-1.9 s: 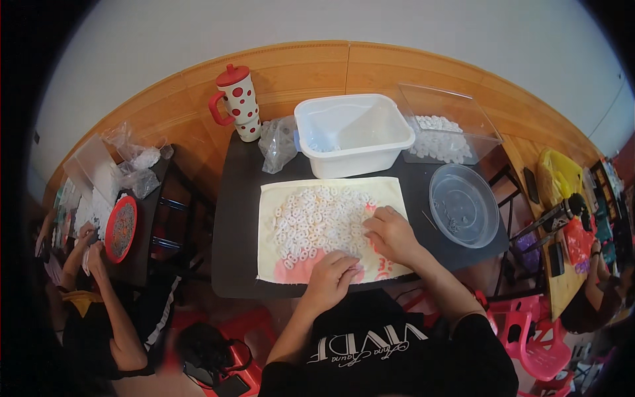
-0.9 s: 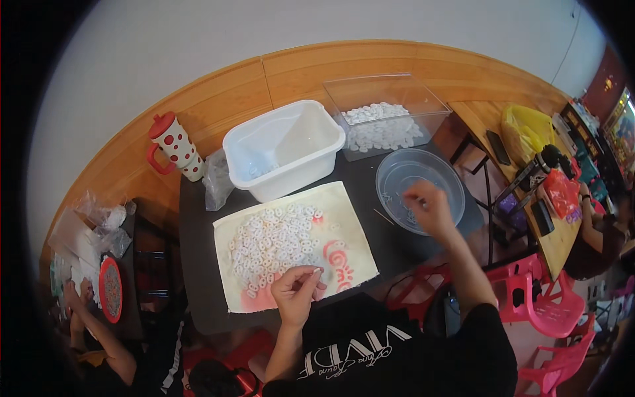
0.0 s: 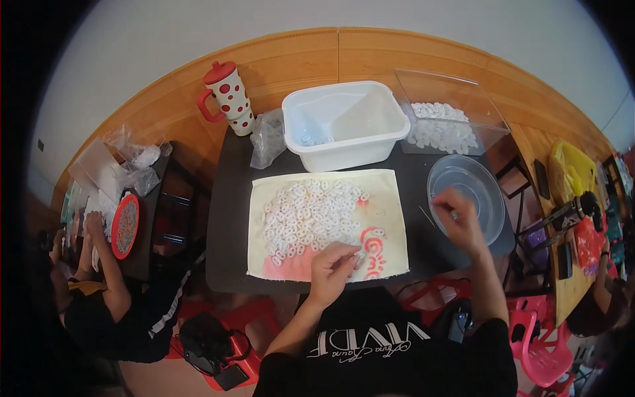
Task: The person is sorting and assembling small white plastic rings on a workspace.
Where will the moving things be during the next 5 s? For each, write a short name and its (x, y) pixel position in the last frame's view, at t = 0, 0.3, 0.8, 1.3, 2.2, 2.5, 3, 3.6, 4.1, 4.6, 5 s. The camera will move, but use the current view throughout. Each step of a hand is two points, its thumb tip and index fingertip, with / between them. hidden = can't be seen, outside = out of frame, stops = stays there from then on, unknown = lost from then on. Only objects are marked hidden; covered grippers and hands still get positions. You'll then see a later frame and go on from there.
small white plastic ring piece: (358, 254) (360, 254) (357, 254) (356, 251) (347, 247) (351, 250) (347, 250) (351, 254) (351, 252) (348, 251) (355, 251)
small white plastic ring cover: hidden hidden hidden hidden hidden hidden hidden (355, 235) (351, 242) (348, 248) (355, 251)
left hand: (355, 259)/(359, 250) (355, 257)/(359, 248) (354, 259)/(358, 249) (355, 256)/(357, 249) (343, 252)/(344, 245) (345, 254)/(347, 247) (343, 254)/(341, 242) (346, 257)/(344, 239) (347, 259)/(346, 237) (346, 257)/(345, 239) (351, 257)/(354, 244)
right hand: (438, 211)/(434, 207) (368, 251)/(364, 248) (364, 251)/(363, 250) (361, 251)/(360, 253) (368, 230)/(365, 223) (379, 234)/(376, 228) (375, 224)/(374, 220) (360, 238)/(361, 234) (355, 244)/(355, 242) (354, 251)/(354, 249) (363, 253)/(360, 250)

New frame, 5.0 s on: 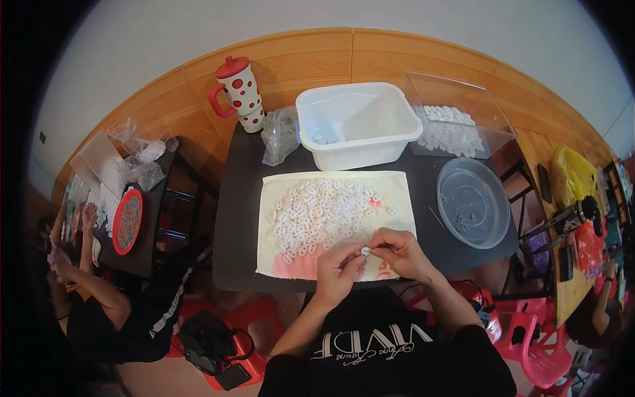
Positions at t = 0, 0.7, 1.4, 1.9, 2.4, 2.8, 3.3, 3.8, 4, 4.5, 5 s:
small white plastic ring piece: (365, 251) (365, 255) hidden hidden (429, 156) hidden hidden hidden hidden hidden hidden
small white plastic ring cover: (365, 251) (365, 255) hidden hidden (429, 156) hidden hidden hidden hidden hidden hidden
small white plastic ring piece: hidden hidden hidden hidden hidden hidden hidden hidden hidden (368, 248) (352, 245)
left hand: (361, 256)/(365, 243) (360, 260)/(364, 250) (356, 269)/(362, 264) (358, 269)/(361, 267) (361, 268)/(364, 254) (364, 268)/(368, 255) (363, 267)/(365, 254) (361, 268)/(364, 253) (360, 266)/(363, 252) (368, 255)/(368, 241) (348, 250)/(349, 241)
right hand: (373, 253)/(370, 249) (377, 257)/(373, 255) (379, 272)/(373, 267) (379, 274)/(373, 270) (441, 157)/(442, 156) (521, 131)/(516, 124) (387, 202)/(384, 200) (386, 217)/(385, 209) (383, 216)/(384, 209) (370, 247)/(372, 246) (369, 226)/(368, 224)

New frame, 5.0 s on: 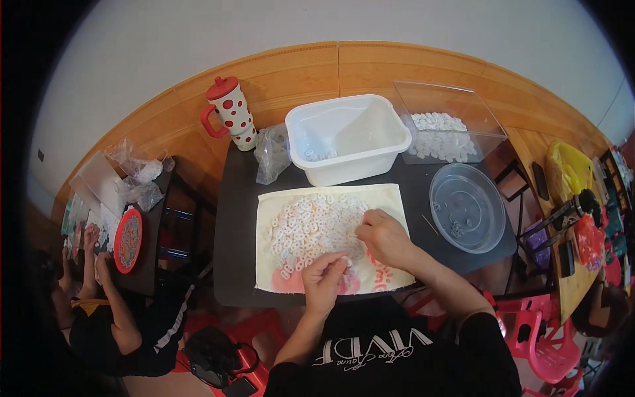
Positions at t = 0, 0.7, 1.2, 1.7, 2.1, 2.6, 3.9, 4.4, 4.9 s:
small white plastic ring piece: (348, 258) (355, 264) (366, 265) (367, 268) (372, 258) (378, 245) (361, 255) (358, 254) (341, 247)
left hand: (344, 263)/(345, 254) (355, 271)/(354, 258) (364, 271)/(364, 262) (365, 272)/(364, 262) (365, 265)/(370, 248) (369, 256)/(373, 245) (360, 266)/(360, 256) (357, 262)/(357, 252) (338, 252)/(337, 243)
right hand: (364, 238)/(362, 236) (385, 262)/(383, 256) (467, 216)/(465, 210) (451, 216)/(450, 214) (445, 222)/(445, 219) (394, 252)/(395, 247) (369, 260)/(365, 254) (367, 259)/(365, 239) (369, 270)/(364, 264)

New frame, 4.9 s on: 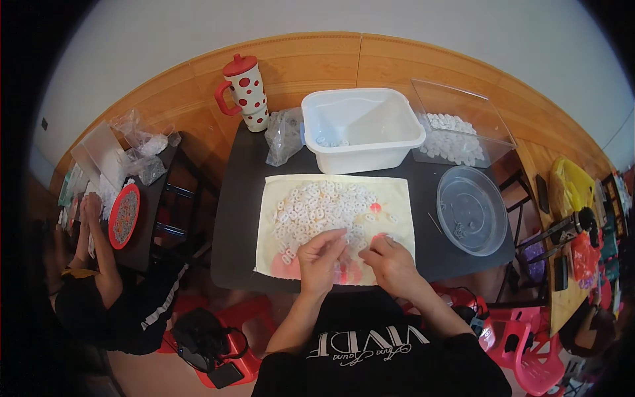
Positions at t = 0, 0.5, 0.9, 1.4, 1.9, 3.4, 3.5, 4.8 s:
small white plastic ring piece: (346, 236) (359, 251) (365, 251) (366, 253) (365, 254) (365, 256) (365, 256) hidden
small white plastic ring cover: hidden hidden (370, 240) (366, 245) (366, 252) (365, 256) (365, 256) hidden
left hand: (343, 241)/(342, 231) (352, 251)/(354, 245) (359, 257)/(362, 245) (359, 261)/(361, 244) (361, 259)/(362, 244) (360, 259)/(364, 251) (360, 259)/(363, 251) (356, 268)/(359, 266)
right hand: (371, 262)/(367, 255) (385, 259)/(388, 256) (376, 243)/(376, 240) (376, 247)/(375, 244) (372, 256)/(372, 251) (374, 260)/(372, 254) (373, 260)/(372, 255) (376, 274)/(370, 267)

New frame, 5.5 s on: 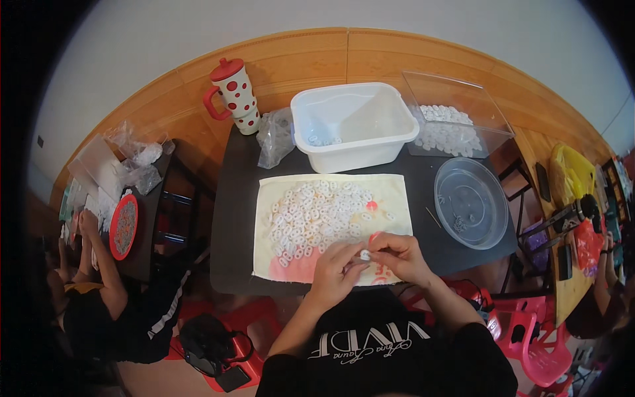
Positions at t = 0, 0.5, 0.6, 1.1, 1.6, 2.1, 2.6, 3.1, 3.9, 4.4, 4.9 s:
left hand: (362, 266)/(363, 248) (363, 266)/(363, 253) (365, 264)/(365, 250) (343, 250)/(348, 237) unknown
right hand: (372, 256)/(370, 253) (370, 261)/(367, 259) (375, 260)/(372, 256) (449, 133)/(449, 132) (362, 214)/(359, 209) (370, 266)/(367, 263) (375, 215)/(378, 212) (379, 247)/(380, 242) (447, 197)/(443, 195) (451, 194)/(450, 193) (447, 195)/(445, 193)

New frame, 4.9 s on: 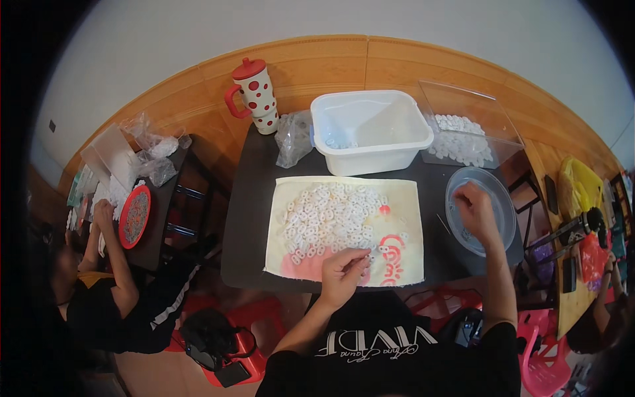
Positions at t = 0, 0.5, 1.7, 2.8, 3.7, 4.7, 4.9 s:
small white plastic ring cover: hidden hidden hidden hidden (383, 241) (365, 251) (367, 252)
right hand: (458, 202)/(456, 200) (378, 253)/(376, 251) (374, 256)/(375, 256) (391, 251)/(387, 245) (389, 243)/(391, 242) (371, 257)/(370, 253) (372, 261)/(371, 252)

